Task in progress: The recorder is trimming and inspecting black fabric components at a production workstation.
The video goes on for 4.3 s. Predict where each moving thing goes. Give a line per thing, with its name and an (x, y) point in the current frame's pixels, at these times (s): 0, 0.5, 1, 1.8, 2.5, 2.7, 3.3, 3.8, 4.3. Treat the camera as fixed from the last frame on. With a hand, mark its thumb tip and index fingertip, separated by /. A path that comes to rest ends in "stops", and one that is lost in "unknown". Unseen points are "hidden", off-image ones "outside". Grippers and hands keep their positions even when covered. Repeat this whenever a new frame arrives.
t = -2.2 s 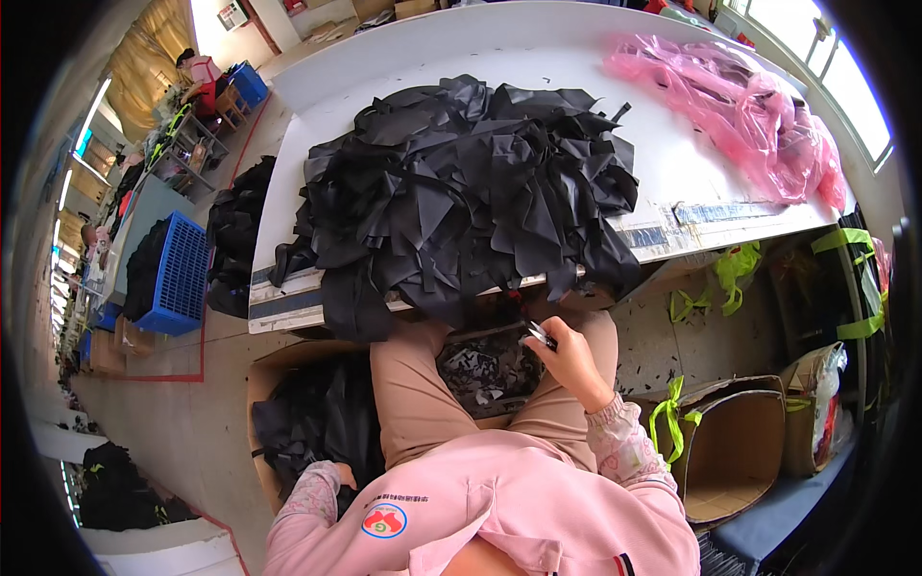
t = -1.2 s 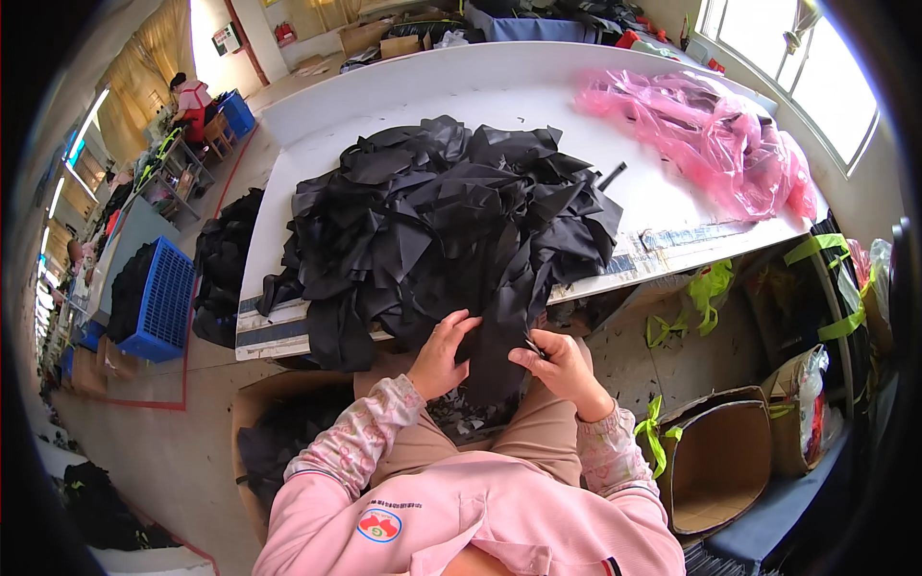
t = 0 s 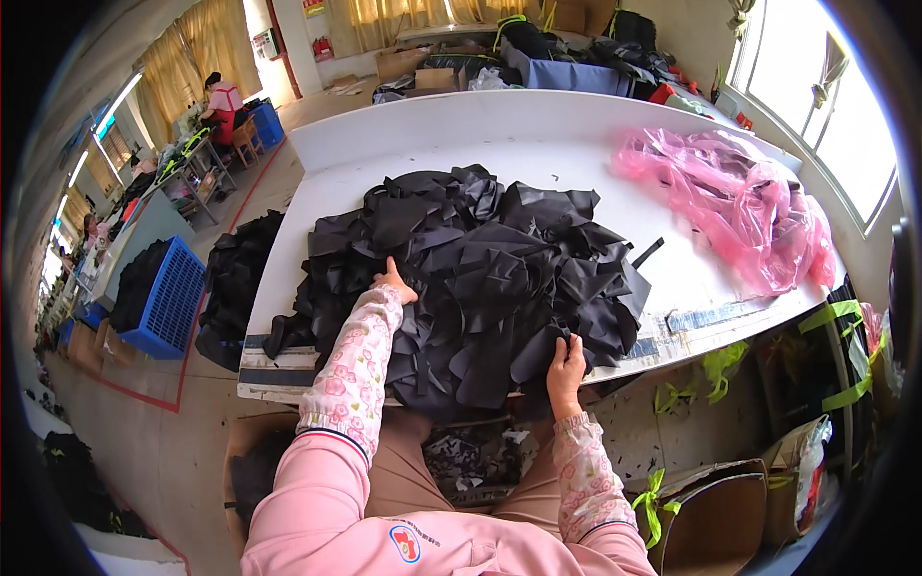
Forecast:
small metal thread snips: (568, 338) (565, 338) (538, 368) (516, 338) (521, 343) (522, 344) (546, 339) (532, 345) (532, 356)
large heap of black fabric pieces: (475, 281) (494, 293) (501, 286) (491, 281) (497, 280) (499, 280) (498, 273) (498, 285) (506, 297)
bunch of black fabric pieces: (360, 252) (392, 205) (490, 214) (466, 257) hidden hidden hidden hidden hidden
small bunch of black fabric pieces: (303, 331) (303, 331) (303, 331) (324, 336) (343, 319) (328, 251) (483, 308) hidden hidden
left hand: (419, 300)/(387, 256) (363, 250)/(356, 225) (480, 306)/(495, 296) (366, 359)/(343, 313) (315, 298)/(307, 295) (313, 230)/(311, 219) (511, 338)/(528, 290) (404, 218)/(402, 209) (408, 212)/(413, 199)
right hand: (563, 338)/(567, 337) (559, 335)/(562, 331) (540, 368)/(542, 350) (522, 336)/(517, 316) unknown

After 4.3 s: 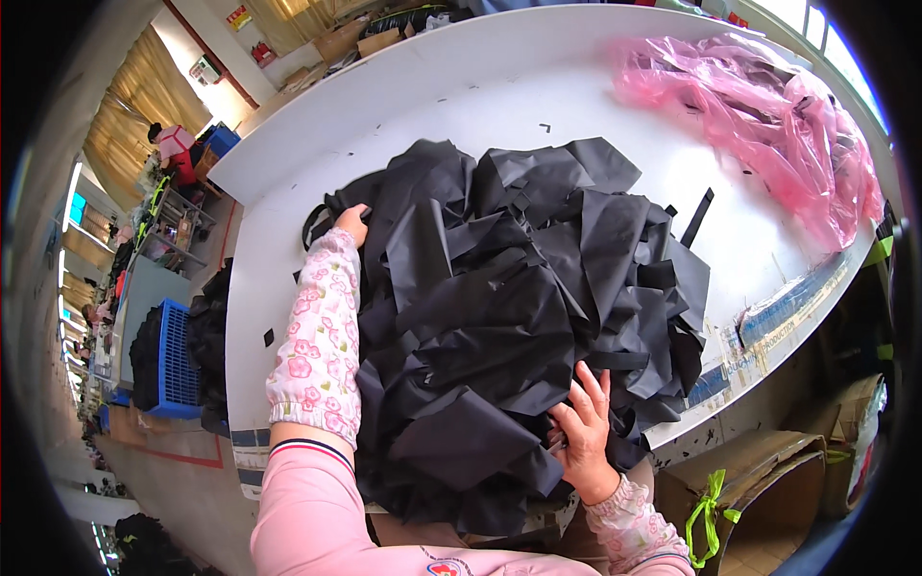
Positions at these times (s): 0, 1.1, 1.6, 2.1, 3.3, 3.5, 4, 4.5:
small metal thread snips: (556, 438) (554, 444) (600, 539) outside hidden hidden outside outside
large heap of black fabric pieces: (519, 317) (506, 309) (493, 326) stops
black fabric piece with sewn tab: hidden hidden (191, 356) outside outside outside outside outside
left hand: (374, 226)/(378, 207) (451, 337)/(454, 269) (143, 324)/(155, 316) unknown
right hand: (557, 421)/(550, 403) (570, 435)/(555, 408) (599, 536)/(593, 528) outside/(489, 569) outside outside/(583, 569) outside outside

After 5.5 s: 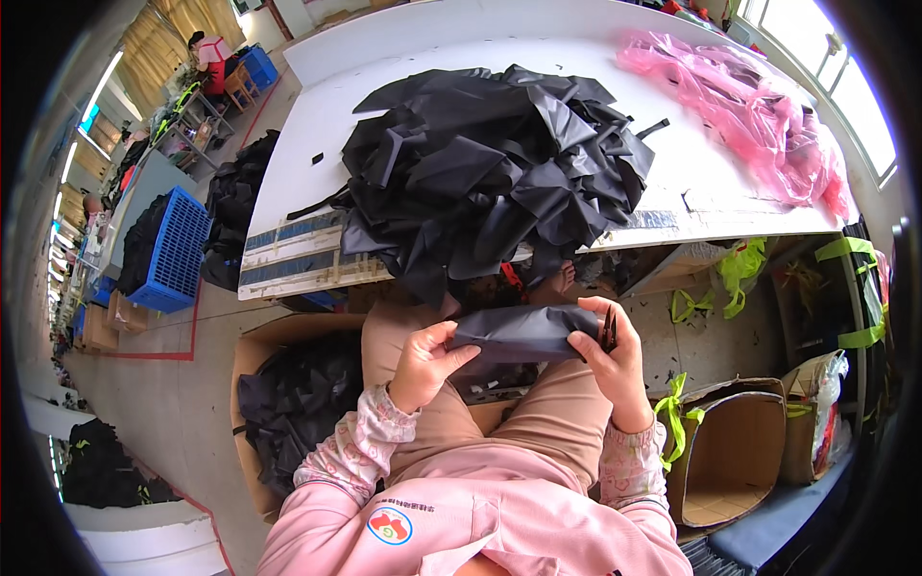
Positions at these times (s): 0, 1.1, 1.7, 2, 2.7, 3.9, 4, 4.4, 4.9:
small metal thread snips: (609, 330) (536, 368) (533, 366) (543, 335) (498, 358) (501, 370) (502, 369) (519, 370) (521, 385)
black fabric piece with sewn tab: (521, 333) (493, 357) (498, 361) (482, 385) (473, 352) (486, 358) (487, 359) (487, 371) (497, 385)
left hand: (475, 356)/(477, 333) (479, 361)/(485, 359) (488, 385)/(495, 371) (490, 386)/(496, 375) (472, 356)/(469, 346) (486, 378)/(485, 369) (487, 378)/(485, 370) (482, 374)/(486, 367) (483, 398)/(488, 391)
right hand: (573, 335)/(585, 302) (501, 374)/(508, 362) (506, 366)/(519, 362) (510, 358)/(511, 347) (495, 376)/(494, 382) (488, 384)/(508, 384) (491, 384)/(510, 384) (507, 383)/(526, 387) (512, 403)/(538, 390)

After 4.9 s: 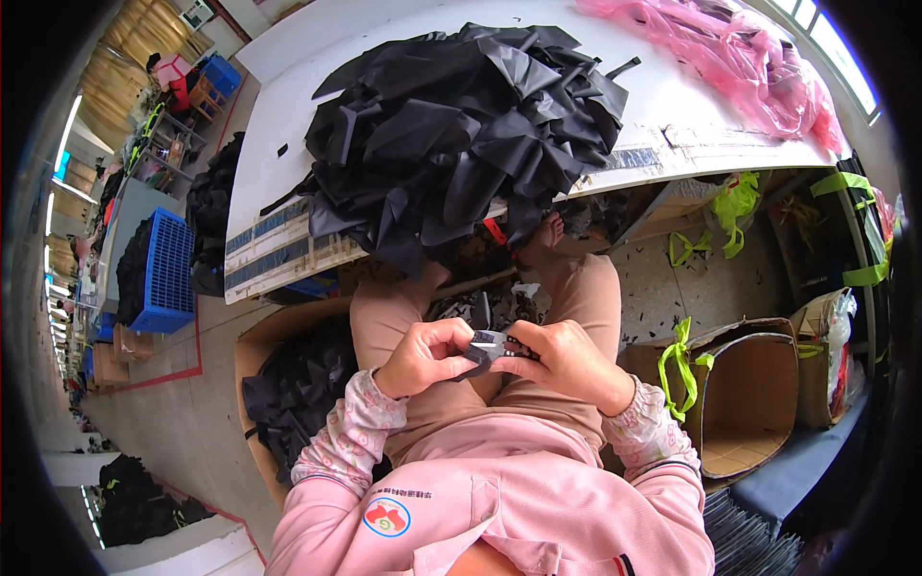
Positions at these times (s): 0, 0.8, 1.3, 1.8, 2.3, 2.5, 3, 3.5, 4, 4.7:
small metal thread snips: (507, 347) (510, 362) (498, 383) (503, 384) (498, 390) (506, 378) (508, 350) (504, 345) (516, 339) (507, 383)
black fabric piece with sewn tab: (483, 350) (482, 381) (472, 396) (477, 399) (478, 402) (478, 396) (466, 350) (477, 340) (479, 343) (471, 402)
left hand: (470, 365)/(475, 357) (460, 384)/(469, 378) (459, 397)/(463, 394) (459, 403)/(463, 401) (464, 406)/(463, 403) (463, 400)/(465, 397) (471, 344)/(478, 337) (479, 348)/(481, 343) (479, 349)/(480, 342) (465, 403)/(472, 397)
right hand: (499, 368)/(527, 351) (507, 386)/(531, 366) (501, 406)/(514, 377) (505, 405)/(515, 379) (502, 411)/(515, 386) (509, 402)/(521, 378) (499, 371)/(523, 351) (493, 365)/(518, 348) (504, 357)/(531, 346) (507, 406)/(522, 379)

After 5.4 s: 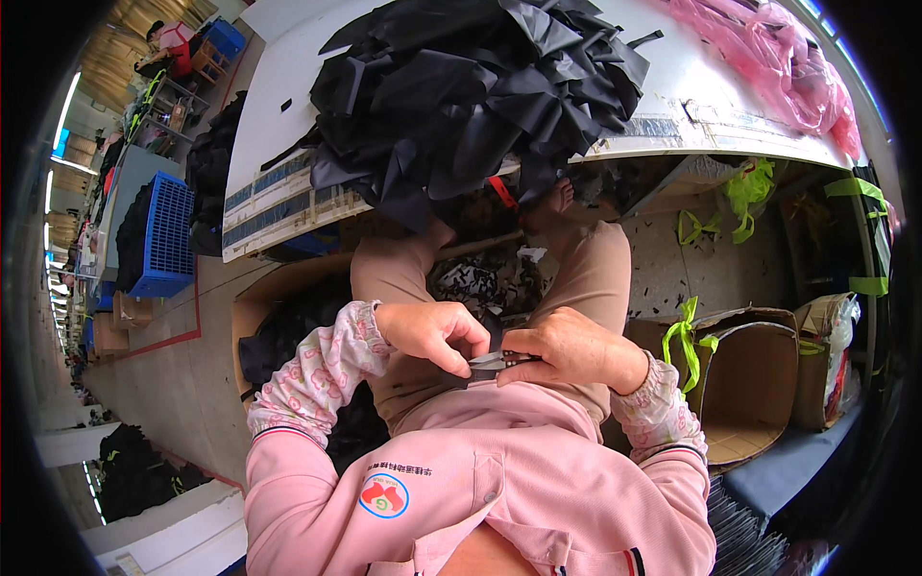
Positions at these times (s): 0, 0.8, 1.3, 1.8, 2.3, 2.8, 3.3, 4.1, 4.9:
small metal thread snips: (503, 360) (547, 154) (458, 220) (551, 318) (552, 247) (576, 234) (599, 222) (613, 248) (529, 283)
black fabric piece with sewn tab: (483, 363) (326, 373) hidden hidden hidden hidden hidden hidden hidden
black fabric piece with sewn tab: hidden (523, 113) (408, 140) (472, 264) (474, 289) (539, 286) (523, 256) (510, 252) (491, 257)
left hand: (467, 378)/(469, 374) (341, 398)/(332, 392) (343, 291)/(368, 286) (457, 253)/(453, 227) (415, 262)/(443, 252) (463, 294)/(437, 244) (466, 248)/(493, 244) (456, 273)/(465, 261) (471, 283)/(477, 254)
right hand: (508, 384)/(518, 357) (523, 160)/(542, 148) (436, 226)/(432, 212) (532, 329)/(530, 304) (545, 253)/(543, 239) (613, 235)/(598, 217) (574, 221)/(562, 208) (575, 249)/(591, 215) (506, 286)/(506, 263)

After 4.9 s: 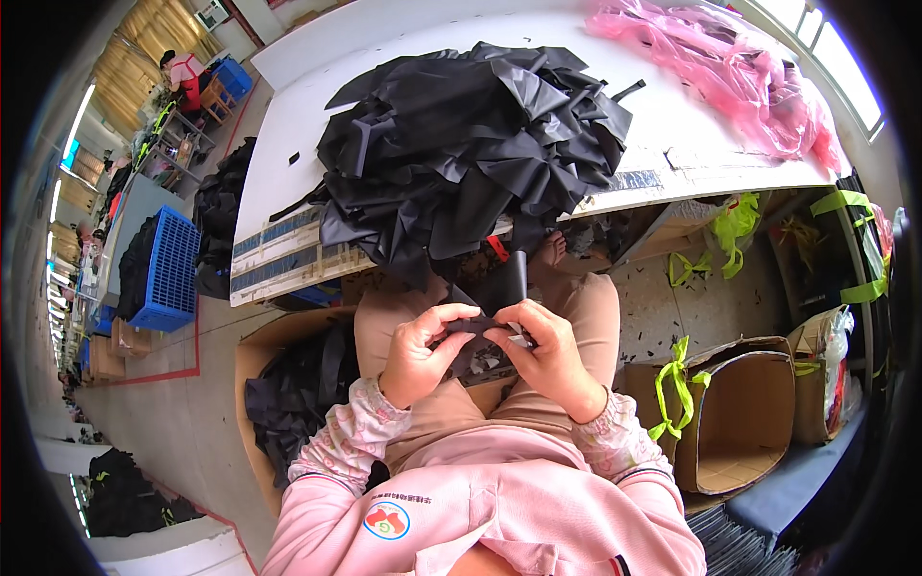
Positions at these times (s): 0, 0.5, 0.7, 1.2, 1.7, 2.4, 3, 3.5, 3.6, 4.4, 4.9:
small metal thread snips: (521, 337) (525, 334) (526, 335) (523, 335) (525, 311) (484, 347) (485, 349) (491, 343) (492, 344) (505, 352) (507, 362)
black fabric piece with sewn tab: (487, 314) (484, 320) (481, 331) (488, 339) (492, 361) (464, 313) (467, 315) (471, 322) (472, 323) (481, 350) (490, 371)
left hand: (469, 338)/(474, 311) (466, 332)/(467, 316) (462, 328)/(472, 329) (479, 356)/(482, 333) (478, 366)/(481, 354) (464, 341)/(459, 333) (467, 346)/(462, 338) (474, 352)/(467, 344) (475, 353)/(468, 344) (472, 365)/(478, 354) (475, 378)/(480, 371)
right hand: (500, 339)/(500, 319) (500, 338)/(505, 324) (493, 343)/(501, 330) (494, 335)/(509, 330) (493, 338)/(493, 322) (476, 364)/(486, 371) (472, 365)/(486, 367) (479, 362)/(498, 362) (480, 362)/(500, 363) (497, 373)/(522, 375) (500, 386)/(527, 371)

